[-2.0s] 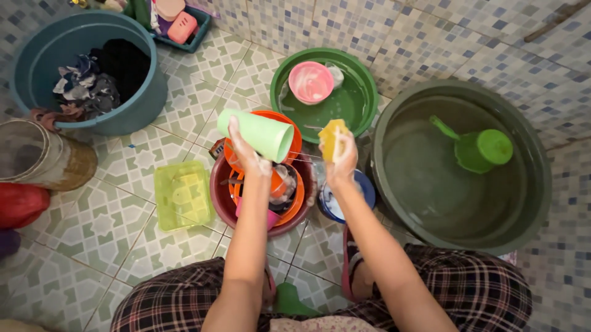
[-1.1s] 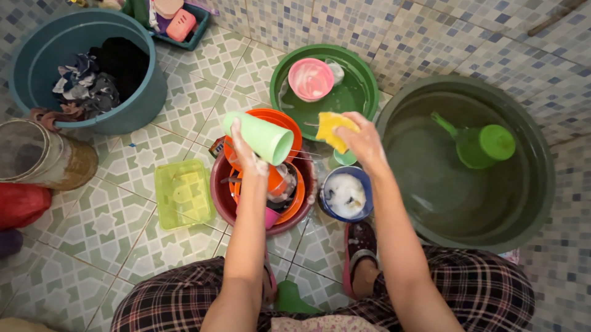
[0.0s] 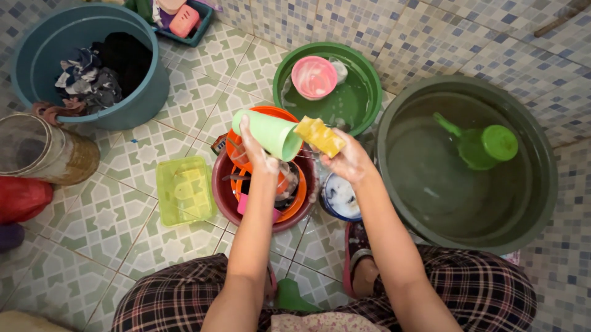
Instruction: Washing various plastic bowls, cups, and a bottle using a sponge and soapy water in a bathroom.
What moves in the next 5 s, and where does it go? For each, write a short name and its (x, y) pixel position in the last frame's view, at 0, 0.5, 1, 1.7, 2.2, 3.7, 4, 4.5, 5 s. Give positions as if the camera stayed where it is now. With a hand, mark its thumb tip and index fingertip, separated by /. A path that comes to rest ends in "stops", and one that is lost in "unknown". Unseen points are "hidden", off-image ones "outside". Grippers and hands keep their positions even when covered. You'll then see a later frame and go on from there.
light green plastic tumbler: (268, 135) (300, 138) (322, 148) (300, 145) (305, 139) (336, 131) (331, 139) (326, 145) (324, 151)
yellow sponge: (319, 136) hidden hidden hidden (334, 144) (345, 138) (345, 136) (344, 132) (342, 129)
left hand: (242, 117)/(256, 114) (285, 118)/(296, 118) (311, 130)/(320, 131) (286, 127)/(292, 126) (282, 128)/(293, 126) (309, 198)/(308, 188) (303, 200)/(309, 193) (306, 198)/(308, 193) (311, 193)/(313, 189)
right hand: (333, 129)/(318, 131) (302, 157)/(297, 147) (310, 140)/(303, 136) (307, 145)/(298, 140) (323, 135)/(322, 132) (336, 139)/(341, 135) (330, 150)/(330, 147) (324, 160)/(323, 151) (352, 126)/(345, 115)

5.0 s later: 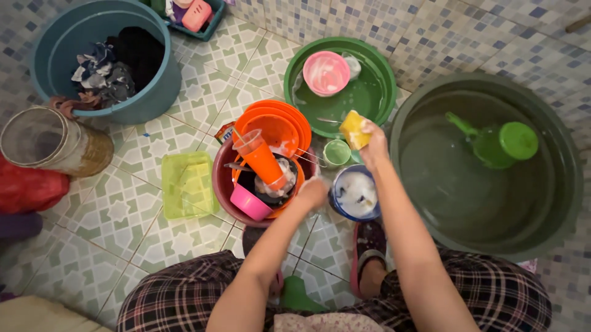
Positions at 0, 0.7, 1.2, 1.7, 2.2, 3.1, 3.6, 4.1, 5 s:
yellow sponge: (355, 130) (352, 132) (355, 137) (318, 178) (307, 187) (302, 196) (297, 204) (352, 194) (350, 141)
clear printed plastic cup: (251, 148) (252, 146) (254, 146) (271, 134) (283, 130) (257, 174) (245, 169) (269, 167) (301, 131)
orange plastic tumbler: (263, 162) (266, 166) (267, 168) (285, 154) (299, 148) (290, 155) (275, 167) stops
brown-handled utensil: (238, 136) (236, 134) (242, 133) (267, 121) (280, 116) hidden hidden hidden hidden
left hand: (321, 194)/(323, 189) (261, 137)/(219, 134) (264, 137)/(227, 132) (286, 135)/(257, 120) (296, 134)/(270, 125) (270, 157)/(259, 149) (257, 167)/(227, 145) (280, 149)/(257, 126) (311, 148)/(294, 113)
right hand: (365, 127)/(357, 116) (368, 127)/(354, 112) (366, 131)/(355, 117) (303, 156)/(316, 141) (291, 172)/(303, 145) (286, 177)/(293, 179) (281, 180)/(288, 182) (351, 187)/(358, 173) (353, 134)/(339, 132)

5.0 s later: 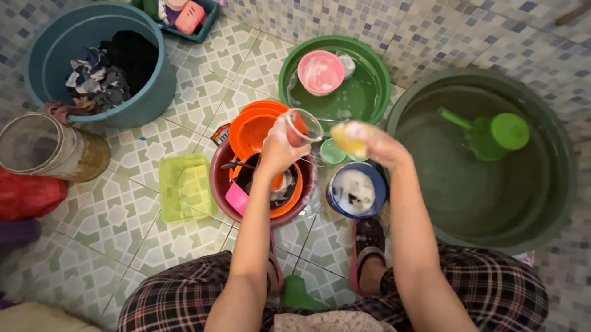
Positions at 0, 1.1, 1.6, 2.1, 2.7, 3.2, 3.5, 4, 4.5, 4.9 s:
yellow sponge: (348, 138) hidden hidden hidden hidden (310, 140) (322, 141) (341, 143) (309, 138) (313, 134)
clear printed plastic cup: (299, 130) (311, 155) (311, 156) (314, 158) (316, 154) (321, 159) (320, 154) (286, 137) (299, 140) (301, 140)
left hand: (309, 147)/(291, 112) (295, 125)/(292, 125) (295, 127)/(306, 127) (299, 132)/(300, 128) (300, 123)/(311, 122) (303, 120)/(312, 122) (308, 124)/(313, 124) (285, 115)/(271, 106) (311, 133)/(300, 122) (321, 138)/(312, 122)
right hand: (351, 132)/(338, 130) (299, 150)/(290, 140) (298, 150)/(294, 133) (302, 154)/(301, 136) (301, 154)/(298, 133) (300, 140)/(293, 133) (304, 145)/(298, 130) (332, 146)/(337, 148) (305, 143)/(304, 127) (316, 142)/(310, 127)

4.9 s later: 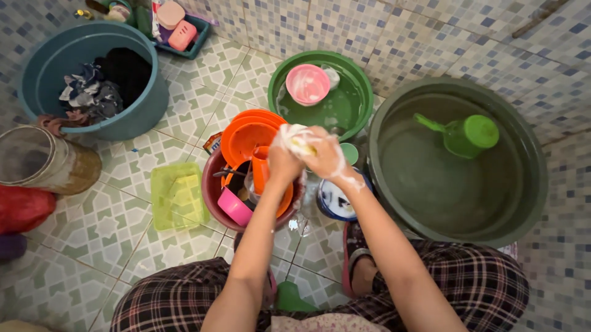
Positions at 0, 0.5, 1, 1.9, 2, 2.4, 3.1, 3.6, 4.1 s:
yellow sponge: (301, 141) (304, 128) (302, 134) (286, 140) (277, 151) (331, 124) (318, 143) (309, 147) (319, 143)
clear printed plastic cup: (290, 148) (284, 147) (280, 144) (272, 140) (266, 142) (310, 153) (313, 182) (305, 186) (300, 180)
left hand: (309, 145)/(300, 130) (302, 137)/(286, 129) (287, 136)/(276, 128) (283, 134)/(275, 123) (285, 135)/(280, 124) (308, 145)/(314, 139) (282, 129)/(292, 151) (293, 127)/(295, 150) (270, 124)/(278, 144)
right hand: (304, 148)/(298, 135) (310, 135)/(304, 123) (300, 139)/(294, 124) (287, 149)/(293, 135) (277, 159)/(285, 138) (337, 109)/(335, 115) (306, 143)/(314, 141) (299, 146)/(306, 145) (321, 134)/(319, 141)

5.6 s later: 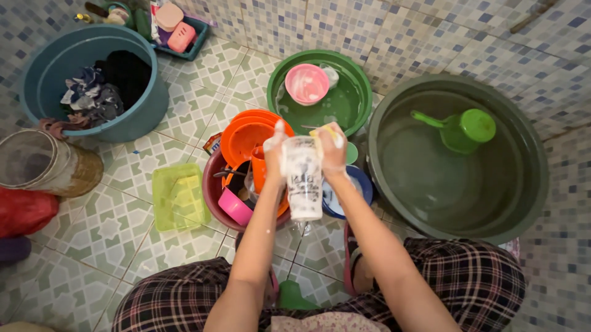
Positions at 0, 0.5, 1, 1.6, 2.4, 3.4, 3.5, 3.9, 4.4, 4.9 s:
yellow sponge: (326, 136) (330, 138) (334, 127) (357, 116) (345, 141) (365, 128) (349, 146) (329, 168) (331, 166) (340, 151)
clear printed plastic cup: (304, 178) (307, 178) (327, 180) (326, 161) (337, 170) (344, 169) (338, 170) (331, 176) (314, 153) (331, 172)
left hand: (279, 125)/(284, 146) (282, 119)/(287, 143) (304, 119)/(304, 126) (308, 104)/(324, 117) (329, 137)/(348, 139) (336, 142)/(353, 141) (328, 140)/(342, 138) (319, 145)/(334, 140) (303, 132)/(318, 130) (320, 140)/(338, 139)
right hand: (319, 131)/(317, 136) (334, 124)/(333, 132) (321, 123)/(324, 124) (339, 112)/(355, 111) (332, 138)/(336, 132) (350, 125)/(353, 124) (335, 138)/(339, 136) (317, 170)/(316, 161) (318, 182)/(321, 173) (318, 158)/(323, 144)

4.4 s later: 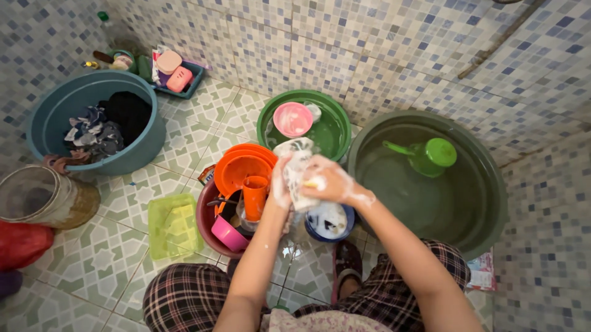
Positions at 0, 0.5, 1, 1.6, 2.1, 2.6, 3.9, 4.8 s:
yellow sponge: (312, 183) (319, 169) (324, 157) (300, 201) (322, 161) (309, 183) (296, 207) (302, 188)
clear printed plastic cup: (299, 173) (314, 189) (330, 199) (307, 173) (327, 198) (312, 180) (305, 173) (285, 171)
left hand: (290, 155)/(302, 153) (304, 162)/(319, 161) (337, 184)/(310, 151) (301, 165)/(317, 165) (336, 185)/(311, 156) (298, 167)/(311, 161) (297, 164)/(312, 163) (269, 161)/(279, 156)
right hand: (301, 196)/(304, 189) (301, 176)/(305, 164) (313, 155)/(323, 154) (288, 211)/(287, 204) (312, 158)/(323, 157) (296, 186)/(297, 177) (292, 210)/(288, 204) (295, 193)/(290, 190)

